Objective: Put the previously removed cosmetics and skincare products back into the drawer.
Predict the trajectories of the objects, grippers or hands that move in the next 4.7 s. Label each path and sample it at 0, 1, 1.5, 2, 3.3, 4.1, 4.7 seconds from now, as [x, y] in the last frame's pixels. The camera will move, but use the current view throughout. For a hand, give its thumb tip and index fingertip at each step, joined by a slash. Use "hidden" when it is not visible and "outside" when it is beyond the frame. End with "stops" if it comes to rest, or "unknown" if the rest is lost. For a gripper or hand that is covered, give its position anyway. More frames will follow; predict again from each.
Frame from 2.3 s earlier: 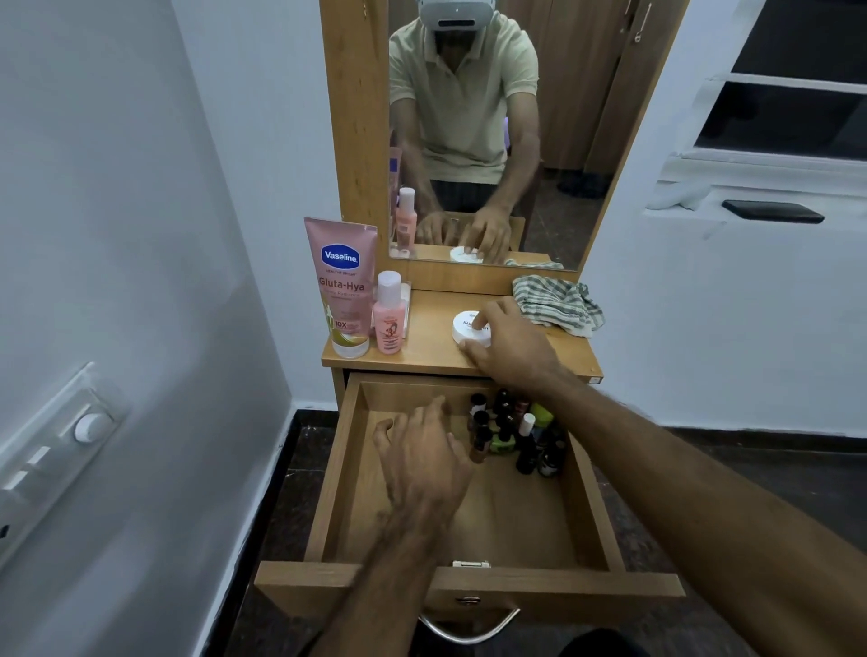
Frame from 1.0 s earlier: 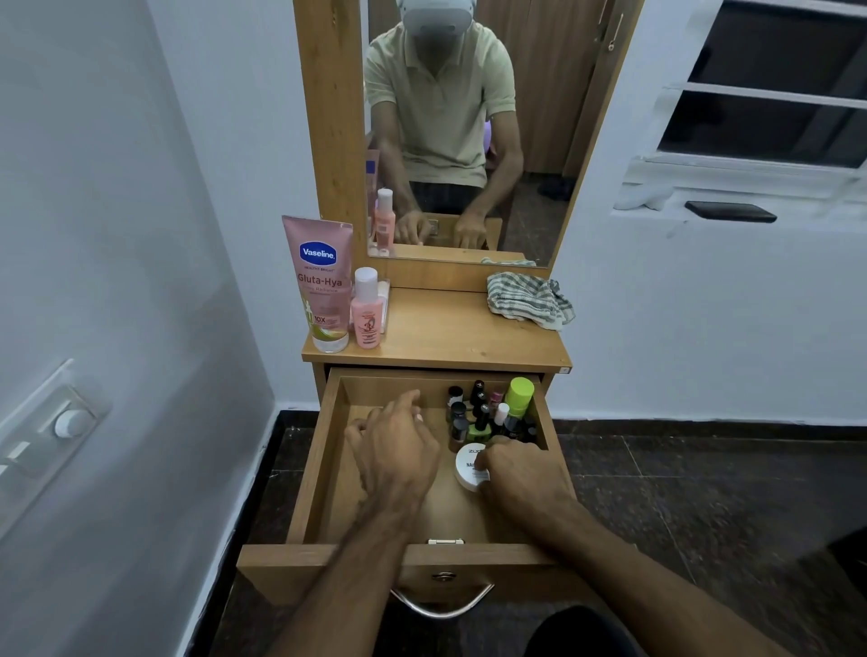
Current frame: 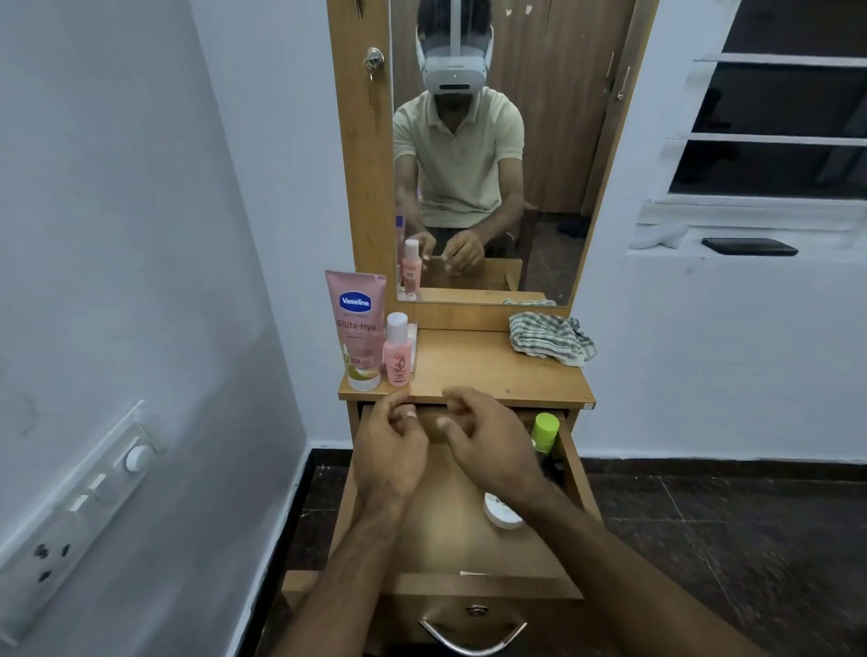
small pink bottle with white cap: [397, 351] [515, 462] [551, 535] [536, 510] [533, 541] stops
pink Vaseline lotion tube: [358, 329] [358, 329] [358, 329] [358, 329] [358, 329] [372, 353] [439, 503]
left hand: [408, 407]/[410, 390] [513, 465]/[511, 434] [543, 524]/[542, 487] [529, 515]/[510, 488] [443, 444]/[418, 434] [371, 332]/[352, 325] [427, 513]/[428, 438]
right hand: [441, 417]/[443, 384] [516, 429]/[498, 405] [542, 513]/[547, 481] [536, 515]/[532, 487] [480, 472]/[478, 454] [382, 369]/[378, 349] [474, 524]/[452, 474]

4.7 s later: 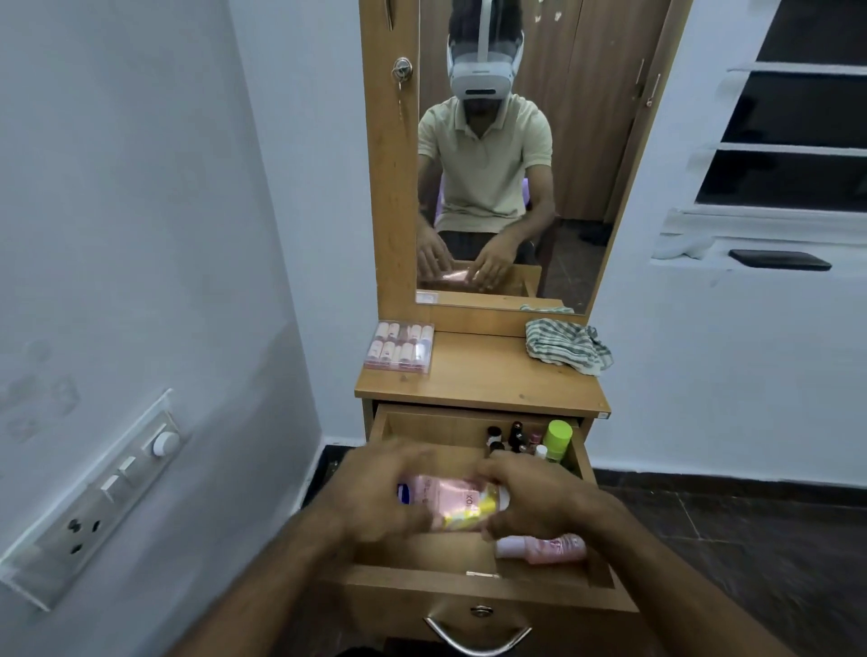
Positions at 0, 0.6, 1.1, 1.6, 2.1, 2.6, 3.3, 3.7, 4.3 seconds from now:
small pink bottle with white cap: [543, 549] [541, 547] [533, 547] [538, 559] [539, 571] [539, 569] [524, 557] stops
pink Vaseline lotion tube: [447, 503] [451, 534] [455, 544] [449, 508] [454, 537] [453, 538] [430, 541] stops
clear box of pink press-on nails: [401, 347] [401, 347] [401, 347] [401, 347] [401, 347] [401, 347] [401, 347] [401, 347] [415, 372]
left hand: [435, 512]/[438, 439] [442, 559]/[457, 497] [443, 565]/[460, 518] [436, 543]/[446, 489] [439, 560]/[451, 513] [439, 562]/[452, 509] [432, 439]/[423, 415] [384, 382]/[373, 360] [367, 381]/[375, 397]
right hand: [481, 526]/[461, 475] [548, 532]/[533, 510] [532, 546]/[542, 527] [547, 568]/[530, 530] [557, 570]/[534, 554] [558, 563]/[533, 551] [488, 485]/[477, 456] [429, 412]/[414, 349] [432, 410]/[424, 385]

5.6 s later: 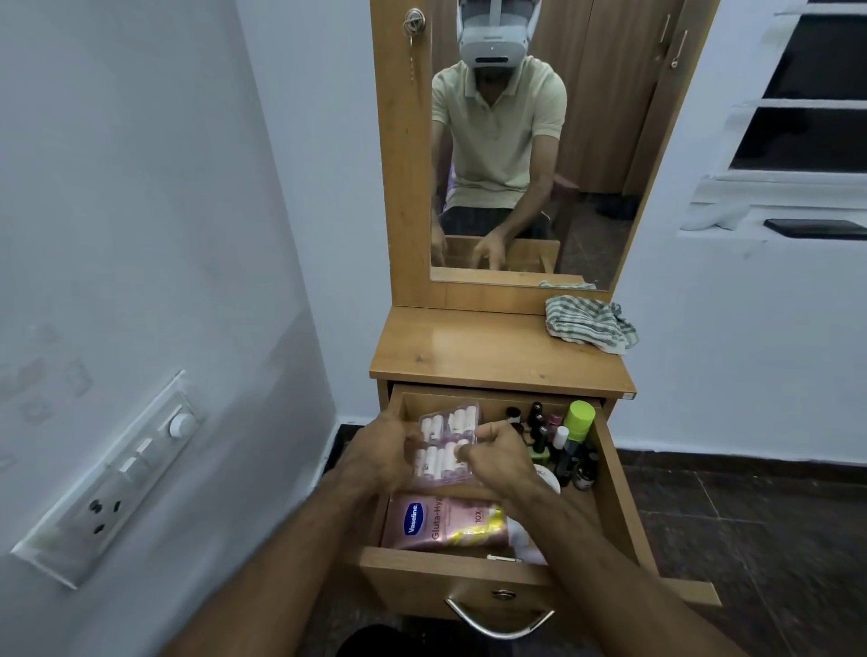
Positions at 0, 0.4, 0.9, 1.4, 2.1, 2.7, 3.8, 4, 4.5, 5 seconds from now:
pink Vaseline lotion tube: [447, 523] [447, 523] [447, 523] [447, 521] [448, 523] [452, 525] outside stops
clear box of pink press-on nails: [446, 443] [438, 450] [437, 453] [440, 452] [440, 455] [440, 453] [482, 540] stops
wooden drawer with metal handle: [501, 515] [501, 515] [501, 515] [501, 515] [501, 515] [501, 515] [501, 515] [501, 515] [500, 484] [497, 463]
left hand: [427, 473]/[423, 442] [420, 467]/[419, 448] [424, 473]/[414, 448] [425, 476]/[413, 451] [423, 475]/[413, 451] [424, 473]/[412, 450] [463, 519]/[463, 492] [494, 598]/[493, 575] [481, 506]/[487, 496] [423, 516]/[374, 460]
right hand: [455, 456]/[471, 437] [457, 459]/[463, 447] [462, 476]/[465, 441] [475, 531]/[460, 493] [472, 530]/[453, 493] [469, 526]/[453, 490] [589, 548]/[585, 544] [583, 596]/[582, 591] [571, 511]/[568, 501] [646, 527]/[666, 491]

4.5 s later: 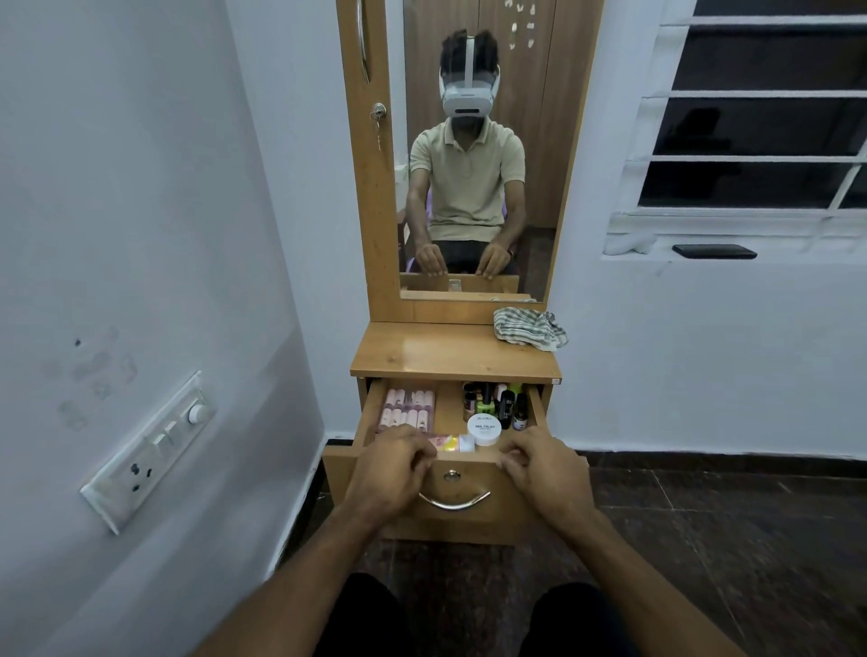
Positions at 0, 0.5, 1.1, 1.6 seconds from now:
wooden drawer with metal handle: [455, 455] [455, 443] [455, 417] [455, 412]
left hand: [432, 458]/[437, 451] [391, 477]/[352, 438] [393, 435]/[379, 389] [404, 427]/[371, 381]
right hand: [500, 458]/[498, 452] [559, 472]/[577, 447] [517, 434]/[517, 404] [505, 428]/[532, 391]

